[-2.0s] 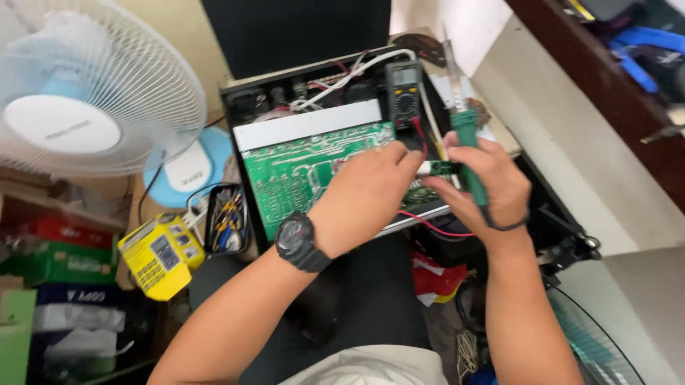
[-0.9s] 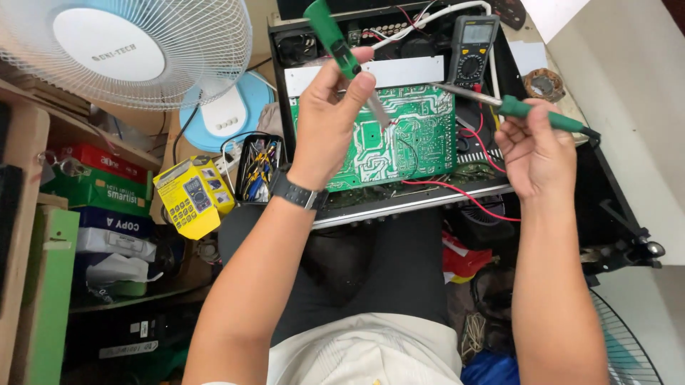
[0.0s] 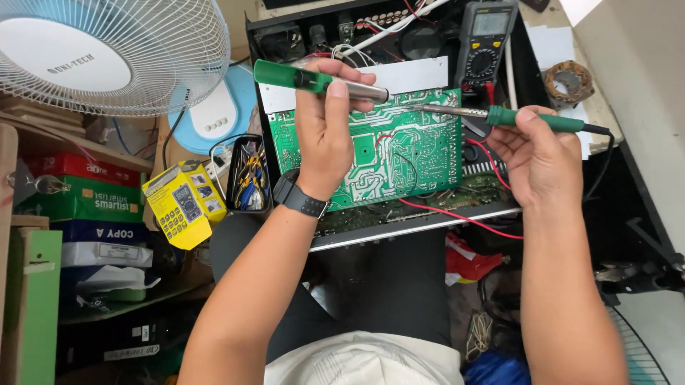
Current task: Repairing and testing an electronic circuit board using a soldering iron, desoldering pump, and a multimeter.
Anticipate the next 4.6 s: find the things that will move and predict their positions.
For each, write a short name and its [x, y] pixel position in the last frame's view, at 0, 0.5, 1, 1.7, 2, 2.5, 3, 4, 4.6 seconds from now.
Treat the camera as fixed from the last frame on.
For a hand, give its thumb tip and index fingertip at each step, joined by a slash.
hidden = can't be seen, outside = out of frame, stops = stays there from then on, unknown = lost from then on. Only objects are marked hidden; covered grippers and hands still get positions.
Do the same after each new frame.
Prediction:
green and silver desoldering pump: [324, 83] [323, 84] [317, 82] [318, 85] [329, 86] [344, 86] [348, 93] [363, 103] [366, 108]
left hand: [337, 84]/[344, 70] [332, 82]/[342, 74] [323, 80]/[334, 75] [321, 82]/[332, 71] [335, 84]/[344, 72] [355, 90]/[354, 63] [359, 94]/[363, 80] [377, 105]/[378, 89] [380, 109]/[381, 93]

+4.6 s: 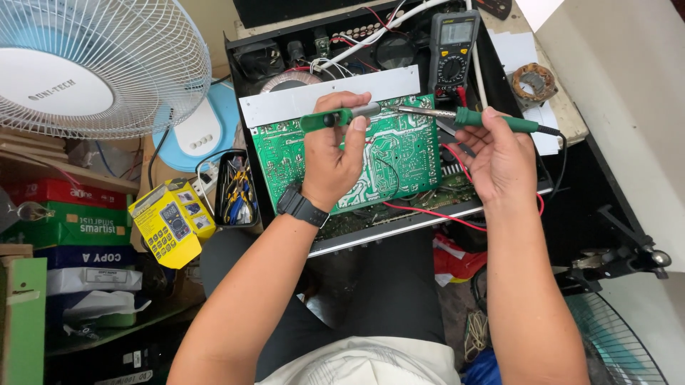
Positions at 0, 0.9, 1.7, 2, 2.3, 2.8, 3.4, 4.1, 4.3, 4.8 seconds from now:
green and silver desoldering pump: [344, 117] [350, 122] [350, 124] [353, 122] [356, 123] [333, 113] [293, 88] [333, 248] [330, 238] [313, 237]
left hand: [357, 117]/[356, 102] [363, 122]/[360, 105] [363, 123]/[361, 107] [367, 123]/[364, 106] [371, 122]/[370, 105] [349, 111]/[355, 93] [295, 89]/[297, 54] [339, 207]/[335, 267] [331, 207]/[345, 247] [312, 214]/[326, 230]

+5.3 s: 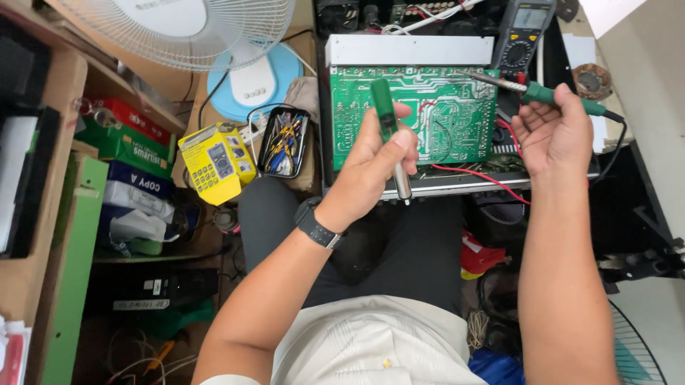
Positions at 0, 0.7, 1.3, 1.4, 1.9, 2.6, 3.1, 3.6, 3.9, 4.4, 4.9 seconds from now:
green and silver desoldering pump: [392, 139] [402, 158] [406, 136] [404, 134] [396, 128] [382, 106] [359, 142] [363, 137] [385, 98] [402, 84] [404, 84]
left hand: [402, 136]/[409, 115] [411, 138]/[413, 171] [418, 127]/[426, 125] [416, 124]/[424, 123] [384, 83]/[400, 140] [384, 91]/[404, 88] [369, 141]/[384, 136] [384, 141]/[378, 133] [416, 88]/[408, 97] [434, 74]/[436, 52] [433, 82]/[434, 81]
right hand: [560, 87]/[540, 98] [560, 87]/[539, 97] [559, 88]/[540, 97] [559, 89]/[540, 97] [558, 88]/[548, 96] [560, 93]/[557, 97] [559, 93]/[554, 97] [559, 95]/[551, 99] [558, 94]/[557, 96] stops

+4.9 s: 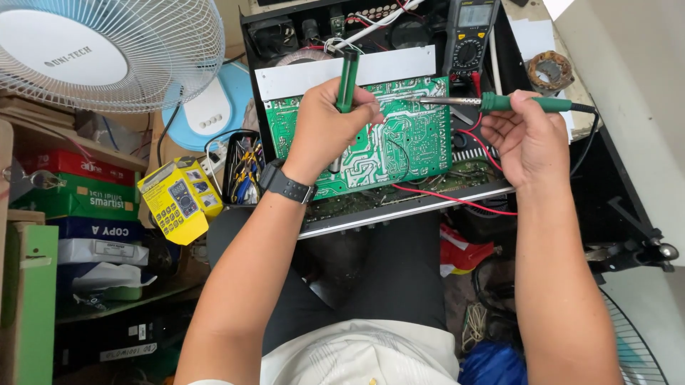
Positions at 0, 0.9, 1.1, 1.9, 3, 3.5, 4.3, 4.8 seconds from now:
green and silver desoldering pump: [342, 112] [350, 114] [352, 113] [357, 118] [365, 114] stops
right hand: [515, 96]/[514, 99] [516, 94]/[515, 98] [515, 95]/[515, 98] [504, 96]/[505, 98] [509, 90]/[505, 97] [508, 90]/[502, 99] stops

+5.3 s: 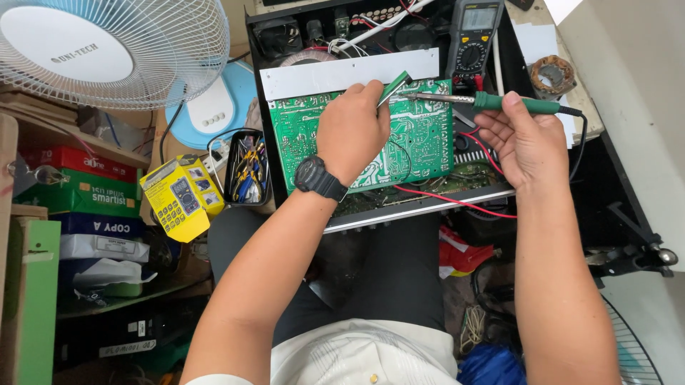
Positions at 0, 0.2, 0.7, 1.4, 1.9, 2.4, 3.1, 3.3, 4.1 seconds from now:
green and silver desoldering pump: [367, 114] [367, 114] [367, 113] [362, 113] [363, 113] [364, 113] [348, 118] [329, 131] [320, 149]
left hand: [384, 104]/[379, 97] [385, 103]/[378, 101] [390, 100]/[378, 100] [384, 104]/[371, 110] [384, 103]/[373, 109] [384, 104]/[374, 105] [370, 120]/[356, 117] [350, 134]/[336, 128] [347, 145]/[331, 142]

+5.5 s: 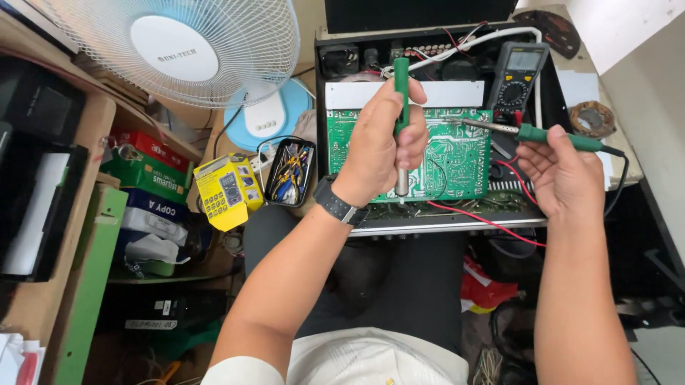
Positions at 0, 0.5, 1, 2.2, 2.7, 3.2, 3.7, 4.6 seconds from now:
green and silver desoldering pump: [401, 130] [410, 114] [390, 87] [404, 96] [407, 97] [407, 98] [408, 98] [421, 96]
left hand: [403, 91]/[422, 102] [429, 110]/[434, 75] [403, 87]/[400, 75] [415, 100]/[413, 85] [417, 101]/[415, 87] [417, 102]/[415, 88] [419, 102]/[416, 88] [434, 103]/[433, 87]

